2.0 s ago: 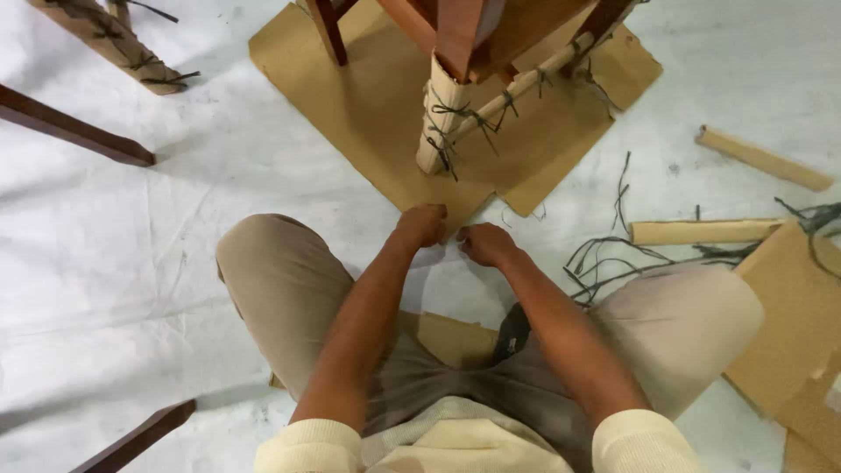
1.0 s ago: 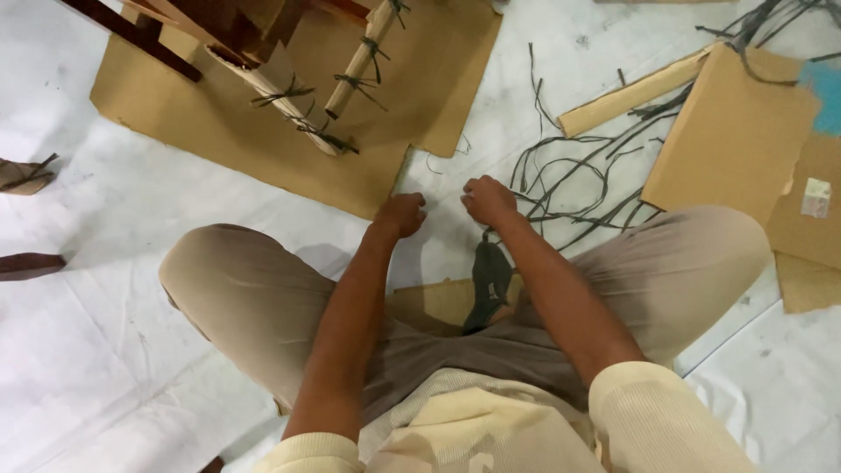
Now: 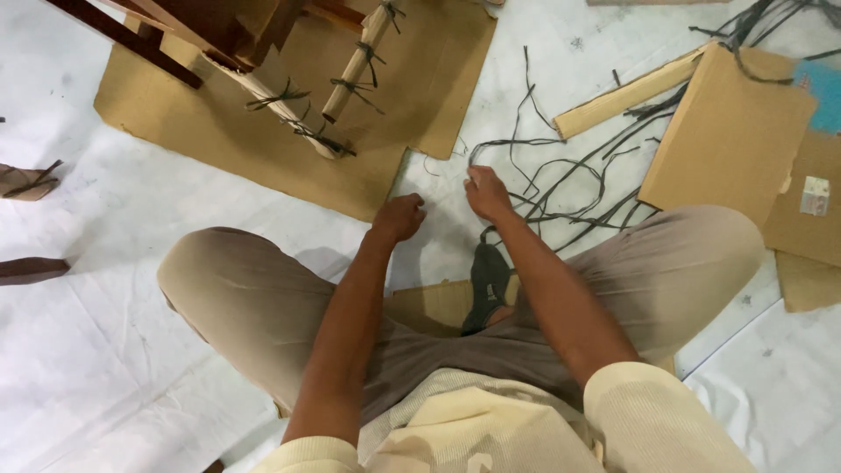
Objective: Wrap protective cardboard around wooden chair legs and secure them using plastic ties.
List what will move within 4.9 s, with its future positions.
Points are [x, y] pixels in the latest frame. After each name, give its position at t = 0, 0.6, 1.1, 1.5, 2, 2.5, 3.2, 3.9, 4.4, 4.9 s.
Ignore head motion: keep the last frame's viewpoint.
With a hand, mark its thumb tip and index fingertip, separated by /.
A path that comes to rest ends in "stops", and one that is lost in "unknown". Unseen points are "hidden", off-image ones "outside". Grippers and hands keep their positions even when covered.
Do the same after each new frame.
black plastic tie: [484, 145] [408, 166] [410, 149] [375, 183] [379, 179] [355, 171] [288, 215] [226, 242] [220, 201] [283, 158]
left hand: [423, 210]/[420, 205] [398, 183]/[407, 188] [404, 196]/[408, 195] [379, 164]/[382, 156] [389, 168]/[393, 168] [354, 173]/[361, 173] [237, 181]/[236, 177] [171, 181]/[158, 174] [188, 185]/[188, 185] [269, 186]/[266, 189]
right hand: [466, 180]/[469, 169] [417, 205]/[416, 209] [412, 150]/[412, 152] [383, 180]/[382, 181] [397, 155]/[397, 164] [394, 139]/[411, 145] [282, 160]/[293, 141] [225, 185]/[221, 161] [287, 159]/[299, 159] [351, 131]/[362, 131]

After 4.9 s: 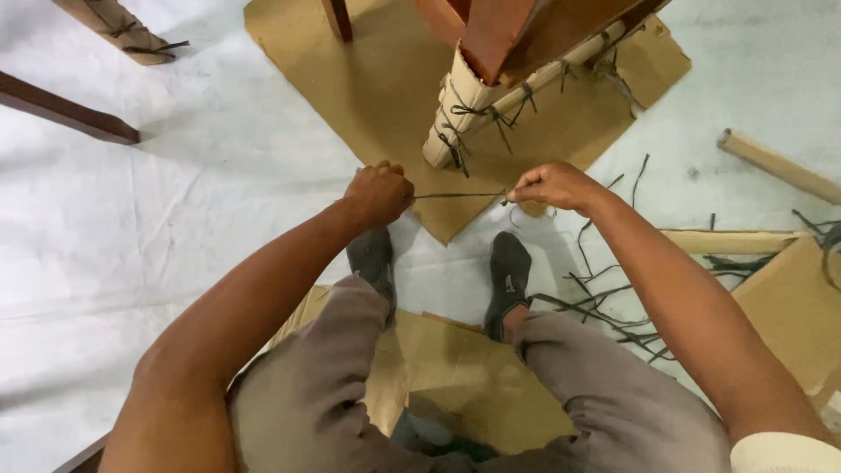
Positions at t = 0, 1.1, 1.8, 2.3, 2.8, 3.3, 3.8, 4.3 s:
black plastic tie: [457, 196] [483, 182] [465, 174] [458, 198] [454, 239] [458, 232] [452, 207] [456, 212]
left hand: [410, 201]/[403, 201] [456, 155]/[463, 160] [436, 161]/[440, 154] [443, 199]/[437, 196] [457, 232]/[457, 238] [462, 231]/[462, 233] [432, 211]/[436, 208] [437, 182]/[445, 172]
right hand: [512, 197]/[516, 199] [481, 181]/[476, 183] [487, 187]/[481, 190] [482, 222]/[476, 226] [461, 248]/[455, 250] [467, 223]/[472, 237] [468, 222]/[466, 223] [463, 226]/[460, 230]

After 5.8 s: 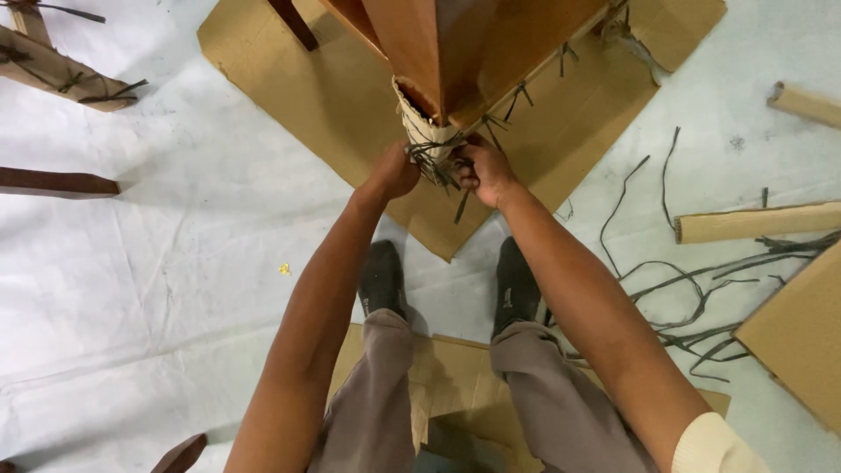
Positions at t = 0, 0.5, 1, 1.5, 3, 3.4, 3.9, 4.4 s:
black plastic tie: [463, 194] [467, 197] [467, 203] [475, 202] [415, 161] [457, 157] [418, 188] [414, 189]
left hand: [418, 159]/[427, 149] [414, 162]/[426, 142] [428, 171]/[431, 171] [425, 167]/[435, 151] [399, 157]/[405, 159] [400, 162]/[403, 168] [421, 204]/[424, 208] [415, 197]/[422, 199]
right hand: [457, 147]/[455, 139] [463, 153]/[457, 148] [458, 159]/[456, 147] [457, 167]/[446, 155] [470, 145]/[473, 145] [497, 171]/[494, 169] [455, 213]/[464, 216] [447, 219]/[454, 219]

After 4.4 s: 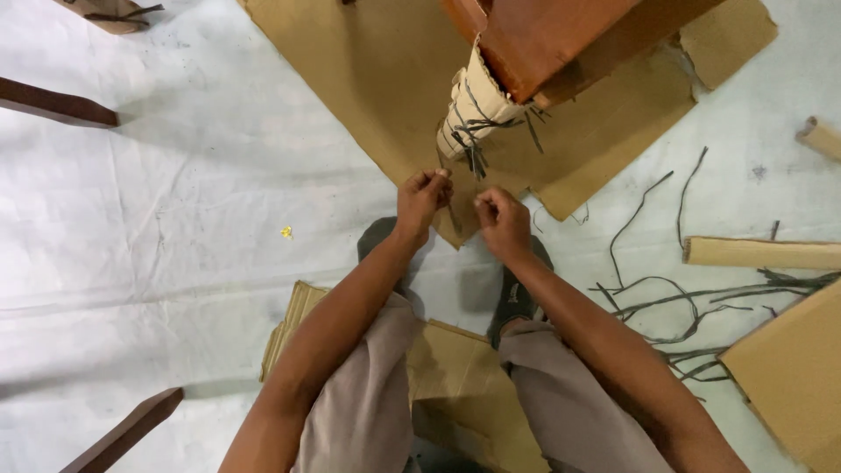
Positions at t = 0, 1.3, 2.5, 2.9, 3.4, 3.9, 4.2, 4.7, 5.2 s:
black plastic tie: [444, 163] [456, 172] [454, 164] [453, 165] [452, 154] [457, 156] [459, 154] [460, 150] [459, 145]
left hand: [443, 171]/[449, 175] [459, 180]/[465, 186] [450, 191]/[455, 190] [434, 189]/[443, 181] [439, 155]/[448, 157] [444, 156]/[451, 159] [455, 168]/[451, 160] [438, 157]/[433, 156] [436, 146]/[429, 147]
right hand: [476, 199]/[482, 200] [456, 210]/[462, 209] [452, 167]/[456, 165] [461, 180]/[450, 165] [457, 173]/[458, 164] [459, 164]/[464, 169] [457, 167]/[463, 165] [481, 154]/[487, 158] [494, 154]/[496, 146]

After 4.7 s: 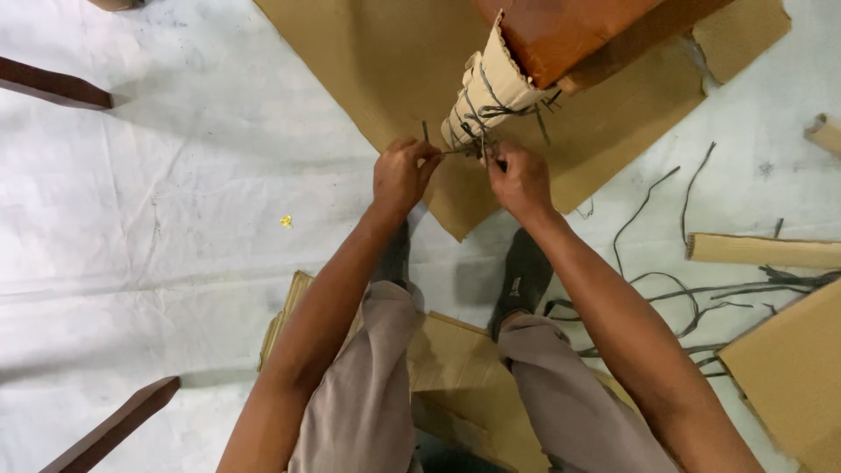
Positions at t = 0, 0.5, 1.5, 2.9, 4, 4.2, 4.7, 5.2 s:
left hand: [440, 157]/[435, 155] [438, 145]/[431, 146] [460, 165]/[461, 173] [453, 178]/[455, 170] [451, 141]/[455, 149] [453, 141]/[457, 150] [453, 155]/[451, 149] [452, 156]/[451, 147]
right hand: [485, 154]/[491, 157] [498, 155]/[501, 146] [465, 191]/[465, 189] [469, 164]/[459, 152] [462, 147]/[472, 140] [463, 149]/[469, 145] [464, 156]/[464, 150] [464, 157]/[463, 150]

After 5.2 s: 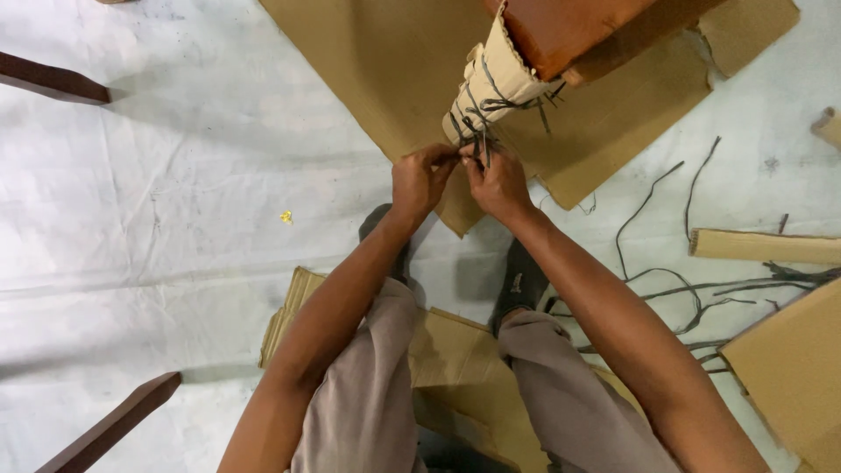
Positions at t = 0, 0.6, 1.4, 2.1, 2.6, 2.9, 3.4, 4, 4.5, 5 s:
black plastic tie: [464, 145] [465, 145] [463, 139] [471, 142] [483, 138] stops
left hand: [454, 157]/[453, 148] [454, 160]/[453, 151] [445, 141]/[445, 137] [448, 151]/[451, 143] [458, 187]/[461, 173] [460, 203]/[464, 191] [457, 206]/[459, 199] [454, 209]/[457, 201] stops
right hand: [466, 158]/[465, 152] [466, 161]/[466, 153] [479, 154]/[479, 158] [471, 163]/[466, 166] [461, 210]/[453, 208] [471, 216]/[468, 219] [484, 224]/[480, 222] [489, 225]/[484, 224] [506, 214]/[506, 213] [594, 236]/[608, 240]

